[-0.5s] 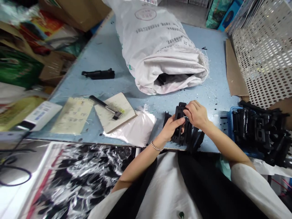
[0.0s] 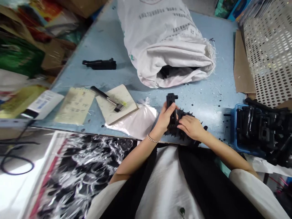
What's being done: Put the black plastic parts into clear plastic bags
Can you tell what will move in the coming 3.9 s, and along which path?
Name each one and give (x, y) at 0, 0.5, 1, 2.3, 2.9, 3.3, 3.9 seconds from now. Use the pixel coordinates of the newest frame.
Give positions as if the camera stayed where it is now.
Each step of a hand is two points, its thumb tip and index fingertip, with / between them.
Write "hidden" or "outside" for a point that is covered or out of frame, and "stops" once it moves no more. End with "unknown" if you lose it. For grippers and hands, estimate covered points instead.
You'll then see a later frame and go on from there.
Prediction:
bunch of black plastic parts: (172, 113) (169, 118) (163, 147) (148, 110) (152, 111) (142, 112) (161, 114)
left hand: (174, 103)/(174, 103) (171, 109)/(173, 113) (171, 133)/(174, 146) (134, 120)/(134, 120) (136, 121)/(130, 115) (134, 122)/(127, 118) (126, 125)/(129, 114)
right hand: (180, 126)/(181, 127) (198, 120)/(199, 113) (175, 147)/(172, 138) (148, 118)/(148, 119) (149, 124)/(148, 125) (141, 125)/(140, 126) (158, 123)/(154, 127)

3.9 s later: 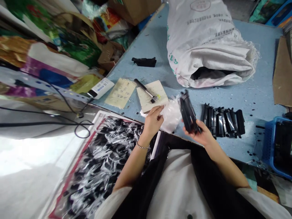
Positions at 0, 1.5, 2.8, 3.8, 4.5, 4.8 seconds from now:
bunch of black plastic parts: (188, 113) hidden (118, 78) (118, 78) (118, 78) hidden
bunch of black plastic parts: hidden (207, 119) (202, 118) (194, 115) (133, 62) (127, 78)
clear plastic bag: (171, 113) hidden (117, 77) (117, 77) (117, 77) hidden
clear plastic bag: hidden hidden (181, 116) (193, 110) (131, 56) (127, 74)
right hand: (191, 119)/(185, 122) (182, 127)/(179, 127) (201, 129)/(204, 116) (195, 117)/(193, 118) (202, 125)/(198, 127) (216, 128)/(219, 123)

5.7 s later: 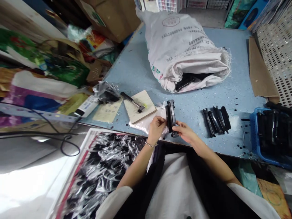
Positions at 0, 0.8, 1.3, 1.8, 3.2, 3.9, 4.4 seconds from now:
bunch of black plastic parts: (171, 117) (179, 123) (150, 95) (111, 90) stops
bunch of black plastic parts: (211, 122) (211, 122) (211, 122) (211, 119) (185, 129) (173, 116) (177, 120)
clear plastic bag: (157, 119) (176, 119) (151, 91) (111, 86) (109, 88) stops
clear plastic bag: hidden hidden hidden (156, 122) (161, 119) (173, 111) (178, 115)
left hand: (164, 122)/(164, 122) (170, 136)/(178, 126) (151, 109)/(153, 107) (135, 99)/(133, 104) (166, 120)/(170, 114) (176, 129)/(179, 124) (171, 131)/(176, 130)
right hand: (174, 128)/(173, 124) (182, 126)/(180, 127) (188, 130)/(184, 128) (208, 129)/(215, 121) (190, 132)/(184, 135) (181, 125)/(181, 122) (180, 129)/(175, 129)

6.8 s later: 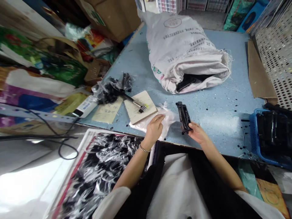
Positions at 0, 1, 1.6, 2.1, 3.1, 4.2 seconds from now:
bunch of black plastic parts: (184, 117) (173, 118) (123, 82) (130, 82) stops
clear plastic bag: (165, 118) (176, 120) (124, 79) (130, 79) stops
left hand: (159, 123)/(165, 117) (171, 119)/(171, 112) (128, 92)/(128, 92) (130, 90)/(132, 87) (180, 100)/(180, 97) (209, 115)/(206, 121)
right hand: (189, 125)/(185, 123) (177, 131)/(177, 134) (177, 131)/(176, 133) (178, 129)/(178, 132) (191, 100)/(188, 99) (207, 112)/(206, 113)

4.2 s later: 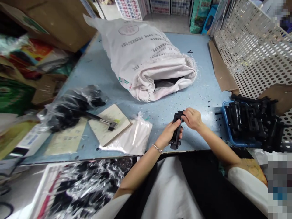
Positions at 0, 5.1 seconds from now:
white woven sack: (146, 60) outside
black plastic part: (177, 130) (180, 135)
left hand: (179, 119)/(181, 124) (183, 84)/(171, 60)

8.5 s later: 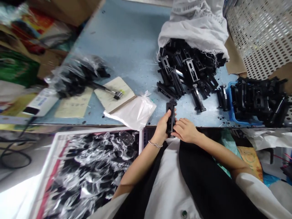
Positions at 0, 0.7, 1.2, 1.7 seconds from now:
black plastic part: (171, 118) (168, 110) stops
black plastic part: (198, 99) (185, 114) (171, 113) (156, 112)
left hand: (171, 110)/(174, 112) (184, 105)/(185, 101) (175, 99)/(177, 102) (155, 103)/(151, 101)
right hand: (171, 131)/(175, 129) (195, 107)/(191, 115) (181, 108)/(179, 112) (173, 93)/(176, 93)

